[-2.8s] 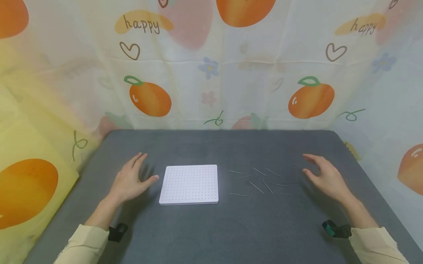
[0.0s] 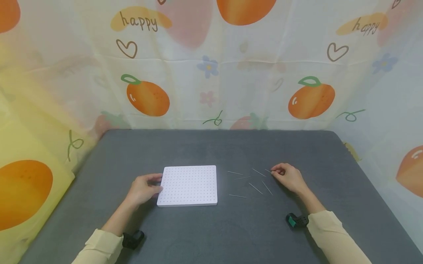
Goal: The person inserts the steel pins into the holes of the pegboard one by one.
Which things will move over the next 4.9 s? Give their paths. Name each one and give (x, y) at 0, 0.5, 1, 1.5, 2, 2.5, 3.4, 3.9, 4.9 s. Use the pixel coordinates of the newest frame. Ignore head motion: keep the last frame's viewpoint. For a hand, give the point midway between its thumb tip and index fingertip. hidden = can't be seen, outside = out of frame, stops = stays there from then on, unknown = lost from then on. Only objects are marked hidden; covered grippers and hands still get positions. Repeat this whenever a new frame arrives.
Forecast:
thin steel pin: (270, 172) (271, 172) (271, 172) (271, 172) (270, 170) (264, 162) hidden hidden (210, 170)
right hand: (268, 171) (268, 172) (268, 172) (269, 172) (268, 170) (262, 164) (241, 163) (226, 165) (207, 167)

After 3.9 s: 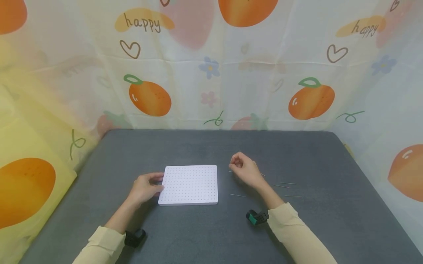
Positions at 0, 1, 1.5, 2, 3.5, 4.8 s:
right hand: (227, 164) (208, 166) (205, 166) (204, 166) (208, 168) (245, 159)

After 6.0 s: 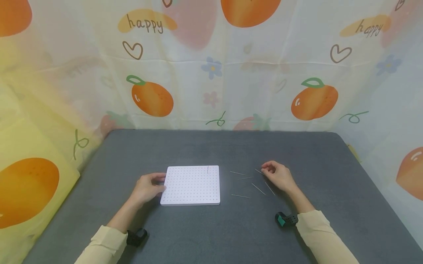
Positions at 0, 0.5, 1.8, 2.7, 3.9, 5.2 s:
thin steel pin: (260, 172) (260, 172) (258, 172) (259, 169) hidden (222, 168)
right hand: (258, 169) (257, 171) (256, 172) (257, 169) (243, 163) (220, 165)

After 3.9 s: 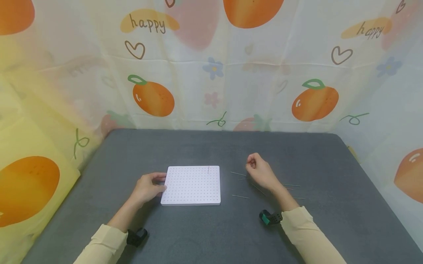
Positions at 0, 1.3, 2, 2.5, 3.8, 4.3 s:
thin steel pin: hidden (223, 168) (216, 170) (212, 170) stops
right hand: (244, 163) (220, 165) (213, 166) (210, 166) (211, 169) (220, 165)

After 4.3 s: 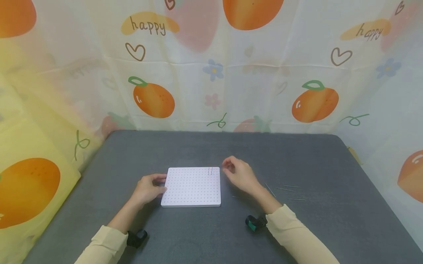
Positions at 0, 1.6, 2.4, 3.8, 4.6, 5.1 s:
right hand: (220, 167) (279, 175) (287, 183) (286, 186) (286, 186) (284, 181)

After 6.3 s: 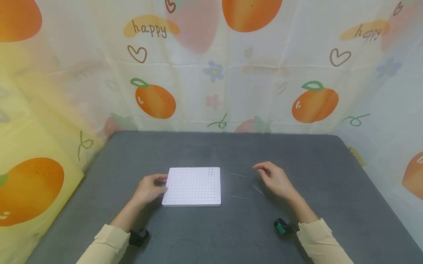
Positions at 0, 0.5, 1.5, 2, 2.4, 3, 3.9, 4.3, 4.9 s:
thin steel pin: (254, 169) (241, 172) (215, 174) (210, 175) (206, 176) stops
right hand: (252, 169) (238, 171) (212, 171) (207, 171) (204, 173) (203, 174) (206, 176) (216, 174) (237, 169)

